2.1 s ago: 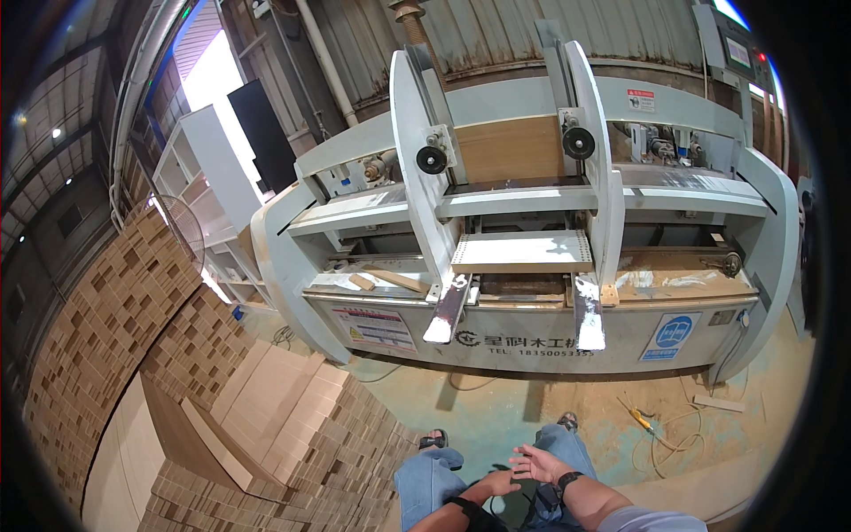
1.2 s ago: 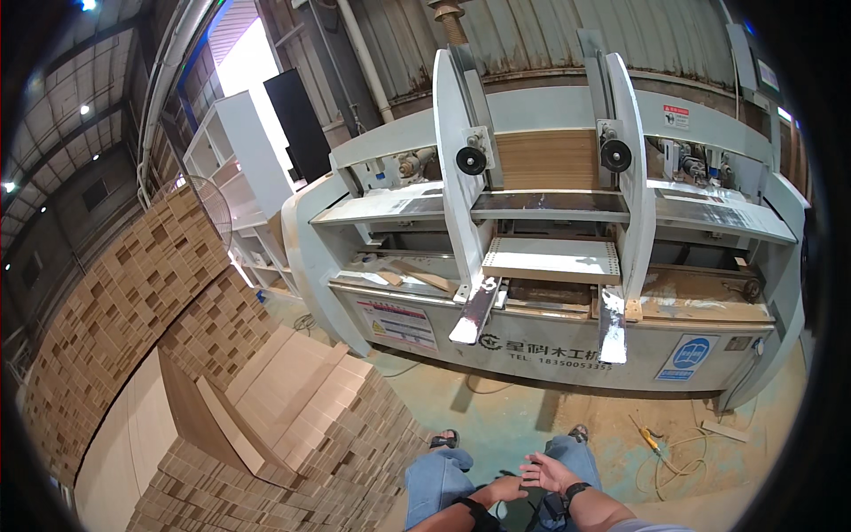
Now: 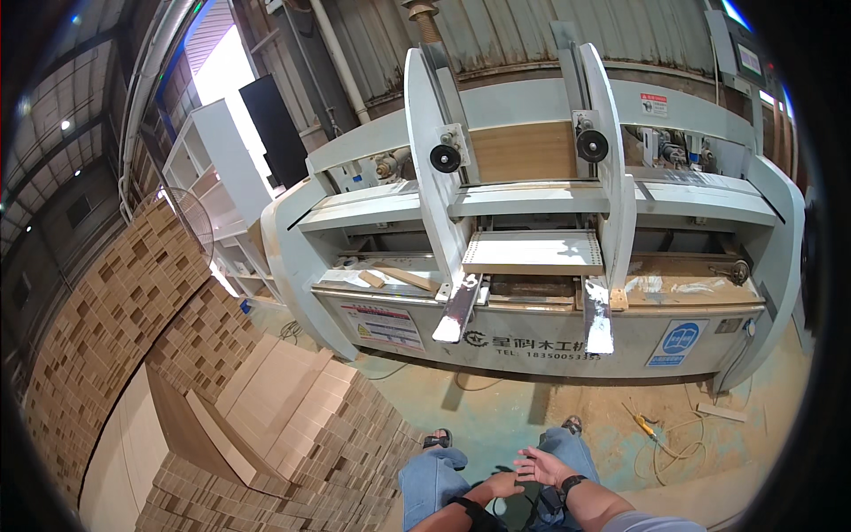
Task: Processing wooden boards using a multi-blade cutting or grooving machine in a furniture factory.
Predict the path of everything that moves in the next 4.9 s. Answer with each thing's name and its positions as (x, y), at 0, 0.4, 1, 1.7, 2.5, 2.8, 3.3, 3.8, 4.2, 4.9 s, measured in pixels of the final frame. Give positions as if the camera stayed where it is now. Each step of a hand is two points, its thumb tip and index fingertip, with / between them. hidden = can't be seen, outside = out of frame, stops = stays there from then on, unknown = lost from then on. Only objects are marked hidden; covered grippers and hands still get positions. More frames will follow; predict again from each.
bundle of white-edged drilled wooden boards: (532, 257) (532, 257) (532, 257) (532, 257) (532, 257) (532, 257) (540, 264) (544, 276) (571, 376) (588, 434)
left hand: (522, 491)/(517, 480) (522, 491)/(516, 482) (523, 491)/(516, 482) (523, 491)/(515, 485) (467, 266)/(465, 266) (460, 246)/(460, 250) (478, 255)/(471, 252) (520, 305)/(521, 268) (545, 403)/(567, 363) (591, 442)/(622, 452)
right hand: (532, 448)/(521, 455) (532, 448)/(521, 455) (532, 449)/(521, 455) (532, 449)/(521, 457) (527, 431)/(516, 433) (530, 423)/(518, 425) (531, 426)/(520, 426) (520, 423)/(507, 424) (519, 417)/(497, 407) (618, 455)/(608, 448)

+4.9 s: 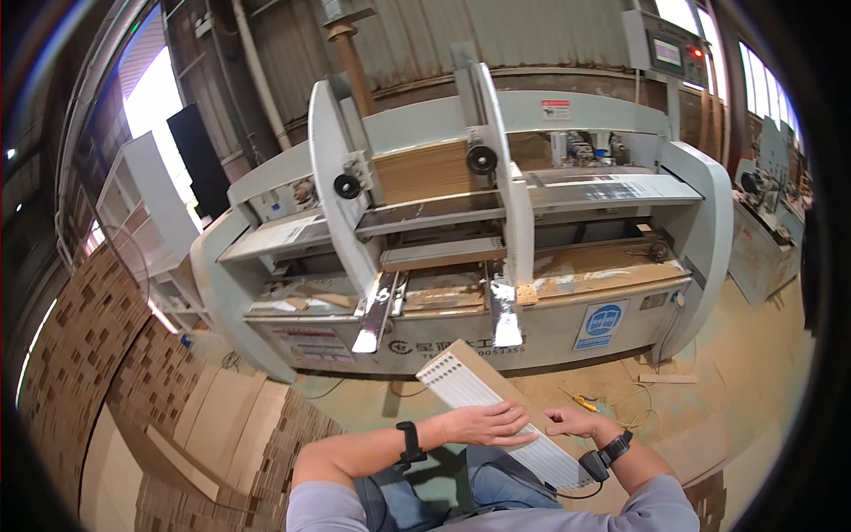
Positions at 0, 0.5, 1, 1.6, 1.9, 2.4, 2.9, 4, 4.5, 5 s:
bundle of white-edged drilled wooden boards: (507, 419) (502, 364) (502, 302) (490, 310) (500, 261) (430, 313) (275, 413) (226, 468) (193, 478) (163, 459)
left hand: (504, 425)/(536, 430) (467, 412)/(468, 390) (425, 438)/(418, 433) (434, 440)/(428, 436) (441, 424)/(448, 418) (388, 450)/(413, 438) (367, 512)/(387, 489) outside/(358, 520) (292, 522)/(293, 513) (226, 503)/(241, 497)
right hand: (543, 434)/(534, 429) (524, 396)/(521, 367) (508, 325)/(507, 292) (501, 334)/(500, 296) (516, 285)/(504, 273) (506, 277)/(447, 275) (290, 365)/(282, 382) (217, 452)/(229, 471) (174, 462)/(191, 483) (179, 474)/(177, 457)

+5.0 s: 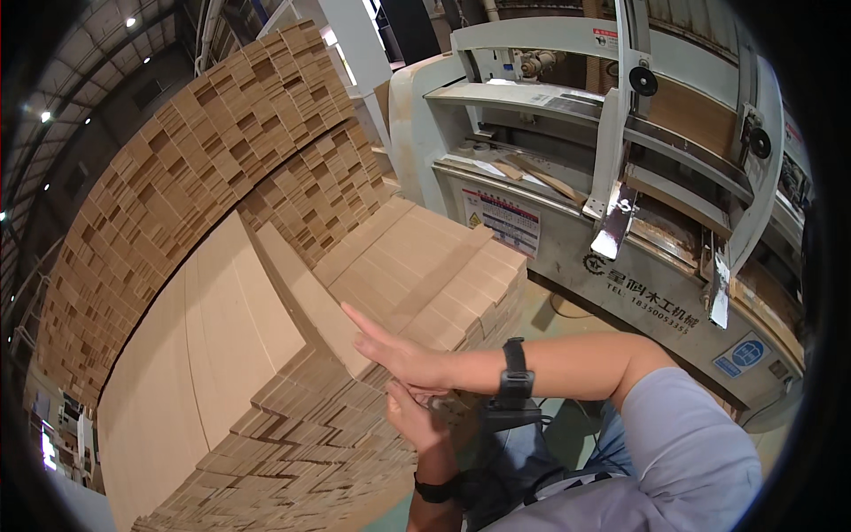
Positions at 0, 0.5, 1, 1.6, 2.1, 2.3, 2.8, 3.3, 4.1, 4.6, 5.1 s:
bundle of white-edged drilled wooden boards: (319, 303) (310, 288) stops
left hand: (386, 384)/(408, 380) (449, 386)/(468, 380) (610, 368)/(615, 367) (597, 415)/(588, 407) (592, 421)/(586, 415) (593, 423)/(587, 417) (592, 426)/(589, 418) (593, 427)/(589, 418) (592, 429)/(589, 416) (645, 397)/(658, 365) unknown
right hand: (360, 340)/(351, 306) (415, 316)/(398, 290) (641, 405)/(625, 408) (620, 406)/(606, 409) stops

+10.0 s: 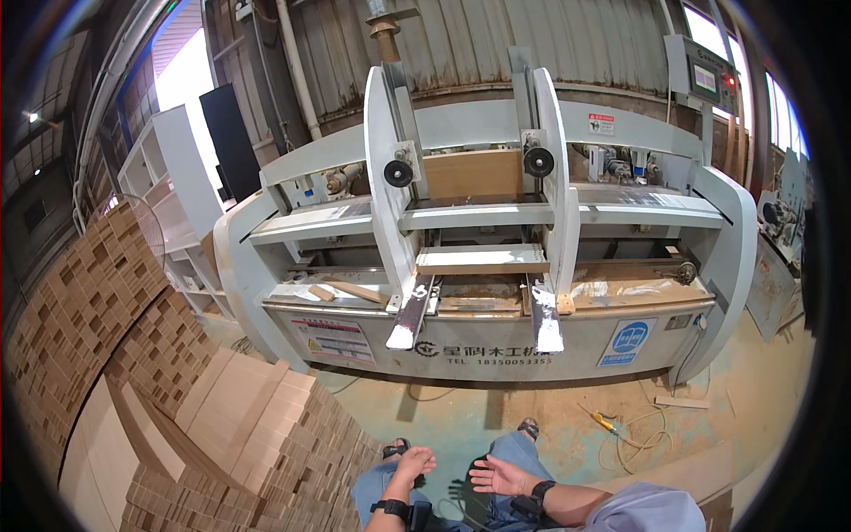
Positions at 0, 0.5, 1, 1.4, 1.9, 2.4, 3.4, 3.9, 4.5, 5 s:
left hand: (430, 452)/(430, 453) (433, 453)/(433, 452) (443, 446)/(443, 453) (447, 445)/(448, 450) (365, 464)/(358, 455) (198, 479)/(191, 463) (219, 464)/(217, 460) (444, 446)/(443, 456) (453, 479)/(455, 480) (457, 478)/(457, 474)
right hand: (490, 458)/(477, 466) (489, 458)/(477, 467) (498, 450)/(487, 460) (498, 450)/(488, 460) (495, 453)/(485, 462) (481, 458)/(473, 467) (489, 442)/(487, 448) (484, 450)/(478, 459) (475, 459)/(471, 469) (468, 467)/(463, 477)

